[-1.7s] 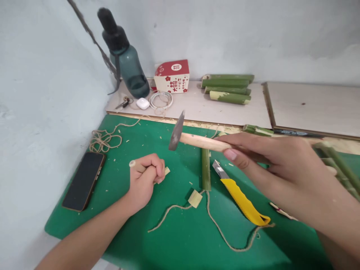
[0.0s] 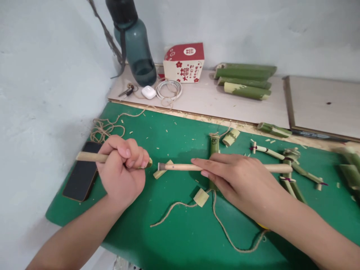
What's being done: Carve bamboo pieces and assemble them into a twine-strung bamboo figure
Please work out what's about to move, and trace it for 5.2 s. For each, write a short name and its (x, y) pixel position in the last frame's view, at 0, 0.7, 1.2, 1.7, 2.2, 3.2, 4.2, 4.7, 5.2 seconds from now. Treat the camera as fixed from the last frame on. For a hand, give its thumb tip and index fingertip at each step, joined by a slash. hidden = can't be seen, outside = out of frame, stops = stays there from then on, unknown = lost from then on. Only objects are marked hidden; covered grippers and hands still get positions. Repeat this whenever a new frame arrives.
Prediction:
small hammer with wooden handle: (194, 167) (199, 162) (252, 114) (251, 117) (275, 110) (320, 123) (293, 117) stops
thin wooden-handled carving tool: (101, 158) (111, 157) (125, 156) (128, 156) (132, 156) stops
left hand: (135, 143)/(124, 160) (145, 148)/(135, 160) (154, 155)/(148, 162) (154, 155)/(150, 161) (157, 155)/(152, 161) (154, 156)/(150, 162) (157, 160)/(154, 167) stops
right hand: (208, 168)/(192, 162) (216, 163)/(200, 156) (262, 119)/(254, 109) (259, 122)/(251, 111) (285, 116)/(277, 107) (240, 105)/(236, 110) (226, 107)/(225, 112) (211, 116)/(211, 119) (208, 119)/(202, 118)

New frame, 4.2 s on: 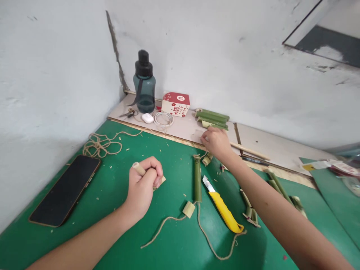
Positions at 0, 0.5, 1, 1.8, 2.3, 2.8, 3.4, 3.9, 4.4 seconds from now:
thin wooden-handled carving tool: (140, 170) (140, 169) (139, 169) (139, 168) (127, 170) (39, 264) hidden hidden hidden
pale split bamboo strip: (161, 181) (161, 181) (161, 181) (161, 181) (161, 181) (161, 181) (154, 185) hidden hidden
left hand: (160, 172)/(158, 177) (159, 172)/(158, 177) (158, 172)/(157, 177) (158, 171)/(158, 176) (152, 168)/(149, 175) unknown
right hand: (204, 137)/(203, 140) (195, 142)/(194, 144) (193, 144)/(187, 143) (189, 142)/(188, 144) (207, 143)/(202, 146) outside (165, 180)/(163, 178) (129, 185)/(134, 164) outside

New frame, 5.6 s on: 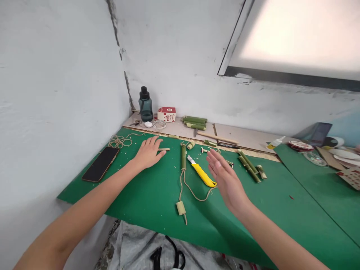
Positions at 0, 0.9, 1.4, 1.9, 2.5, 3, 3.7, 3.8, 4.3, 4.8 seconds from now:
yellow utility knife: (201, 173) (201, 173) (201, 173) (205, 178) (208, 178) (203, 158) (192, 161) stops
short green bamboo piece: hidden hidden (148, 150) (144, 145) (144, 144) (141, 134) (172, 148) (174, 150) (177, 155) (177, 156)
right hand: (218, 162)/(212, 150) (199, 107)/(177, 99) (200, 150)/(198, 146) (191, 164)/(199, 165) (195, 163)/(197, 162) (199, 157)/(199, 156) (187, 158)/(187, 157) (187, 158)/(187, 157) stops

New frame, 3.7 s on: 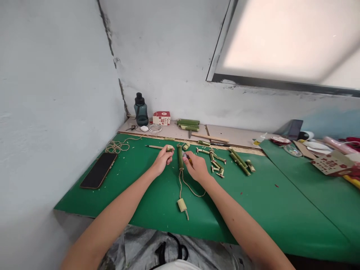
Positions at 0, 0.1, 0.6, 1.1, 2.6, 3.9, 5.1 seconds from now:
short green bamboo piece: (170, 149) (172, 151) (175, 155) (175, 156) (174, 154) (177, 158) (175, 159)
left hand: (173, 153)/(173, 151) (174, 155)/(176, 153) (180, 159)/(176, 155) (179, 156)/(178, 157) (178, 158)/(178, 154) (185, 163)/(181, 160) (183, 162)/(174, 164)
right hand: (184, 157)/(184, 157) (184, 158)/(184, 157) (183, 161)/(181, 160) (184, 161)/(182, 158) (180, 162)/(179, 162) stops

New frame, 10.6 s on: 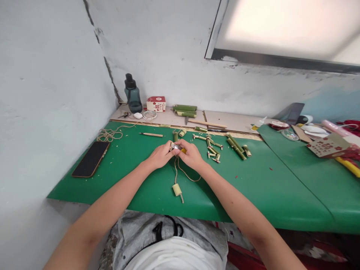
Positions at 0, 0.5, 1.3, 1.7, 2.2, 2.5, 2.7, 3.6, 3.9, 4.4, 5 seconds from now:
left hand: (179, 149)/(173, 150) (180, 151)/(173, 147) (179, 149)/(173, 147) (179, 149)/(171, 149) (180, 151)/(172, 148) (179, 150)/(171, 150) (179, 149)/(171, 150) (179, 149)/(171, 150) (178, 146)/(171, 148) (170, 145)/(171, 145) (173, 148)/(172, 150)
right hand: (176, 150)/(174, 145) (177, 151)/(172, 143) (177, 150)/(173, 142) (177, 149)/(173, 147) (176, 151)/(177, 155) (175, 151)/(177, 153) (175, 150)/(176, 152) (175, 150)/(175, 153) (177, 147)/(177, 150) (177, 145)/(178, 144) (176, 147)/(176, 147)

